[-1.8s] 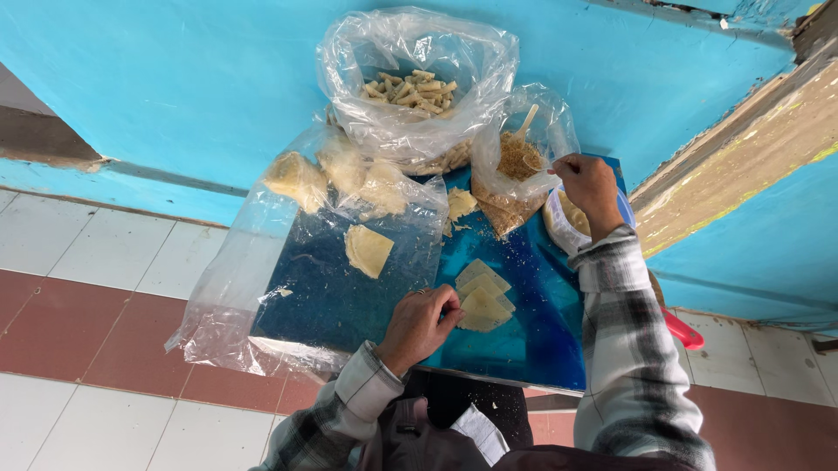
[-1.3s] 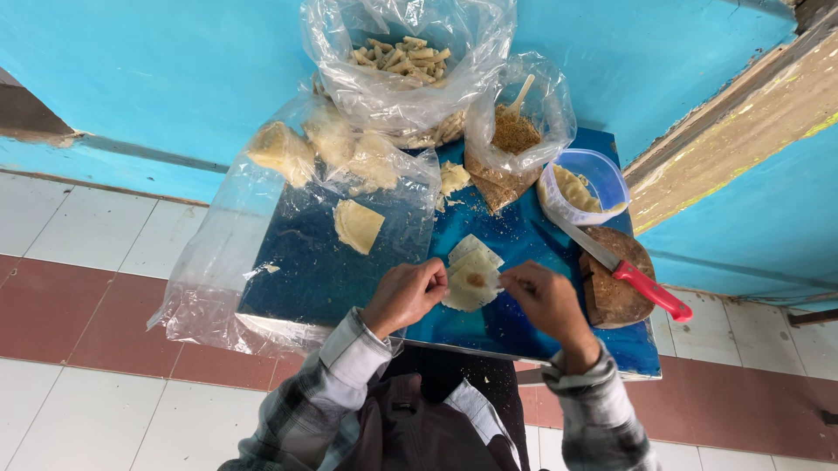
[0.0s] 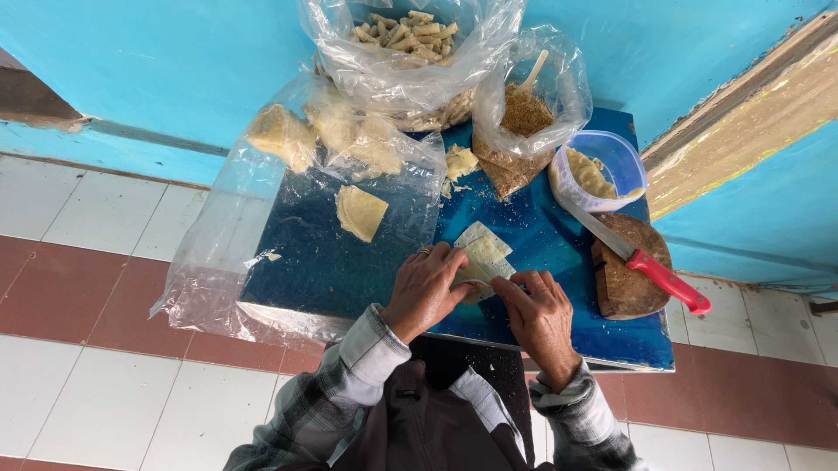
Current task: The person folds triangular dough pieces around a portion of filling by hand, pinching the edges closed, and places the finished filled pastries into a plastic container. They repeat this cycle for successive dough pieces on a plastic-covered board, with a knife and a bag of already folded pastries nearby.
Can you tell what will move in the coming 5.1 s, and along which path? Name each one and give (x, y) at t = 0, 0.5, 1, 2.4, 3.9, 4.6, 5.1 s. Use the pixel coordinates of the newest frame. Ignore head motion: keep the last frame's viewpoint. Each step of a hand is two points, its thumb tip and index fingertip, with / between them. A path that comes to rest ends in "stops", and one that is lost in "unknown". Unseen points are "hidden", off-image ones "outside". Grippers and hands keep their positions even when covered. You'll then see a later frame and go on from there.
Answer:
thin dough wrapper rolled around filling: (473, 279) (467, 281) (461, 281) (464, 282) (467, 299) (468, 294) (459, 291)
left hand: (475, 290)/(462, 265) (449, 284)/(441, 271) (438, 285)/(430, 280) (443, 286)/(433, 281) (454, 322)/(461, 307) (462, 305)/(458, 299) (460, 299)/(457, 291)
right hand: (502, 293)/(493, 281) (503, 295)/(493, 282) (499, 295)/(486, 281) (487, 295)/(497, 291) (481, 311)/(482, 300) (470, 313)/(470, 300) (472, 301)/(471, 292)

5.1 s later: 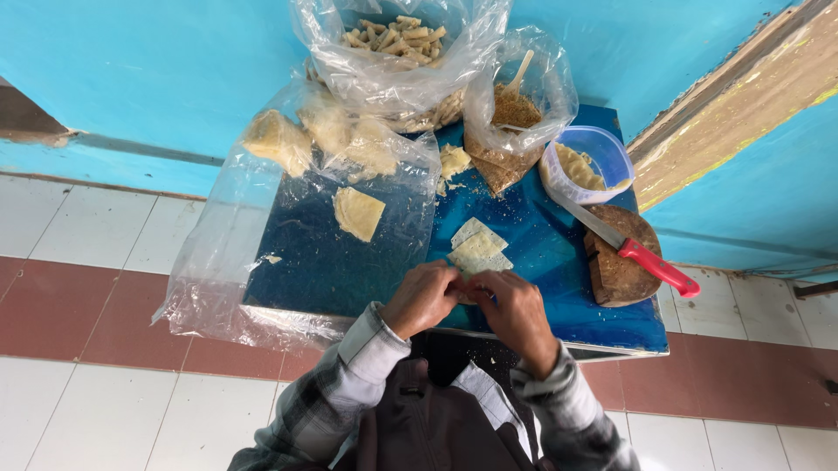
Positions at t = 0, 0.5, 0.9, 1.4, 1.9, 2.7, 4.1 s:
left hand: (460, 292)/(457, 285) (458, 300)/(459, 291) (455, 288)/(455, 287) (457, 298)/(459, 290) (458, 297)/(454, 291) (463, 282)/(464, 273) (470, 230)/(456, 226)
right hand: (472, 293)/(471, 284) (469, 290)/(472, 282) (467, 302)/(468, 291) (470, 289)/(473, 284) (472, 296)/(472, 287) (484, 283)/(482, 270) (518, 257)/(524, 250)

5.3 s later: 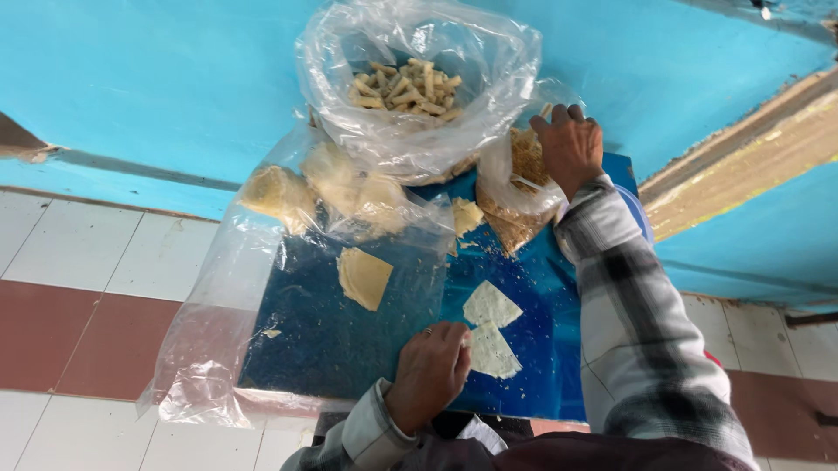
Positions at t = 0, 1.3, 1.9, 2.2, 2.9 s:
thin triangular dough wrapper: (492, 352) (492, 352) (503, 368) stops
small pale plastic spoon: (540, 123) (566, 232) (526, 386) (519, 386) (518, 383)
left hand: (466, 348)/(465, 337) (464, 359)/(462, 352) (490, 391)/(489, 363) (490, 388)/(495, 358) (482, 383)/(489, 374)
right hand: (542, 132)/(535, 122) (583, 235)/(575, 231) (544, 392)/(539, 382) (548, 403)/(539, 384) (555, 410)/(546, 389)

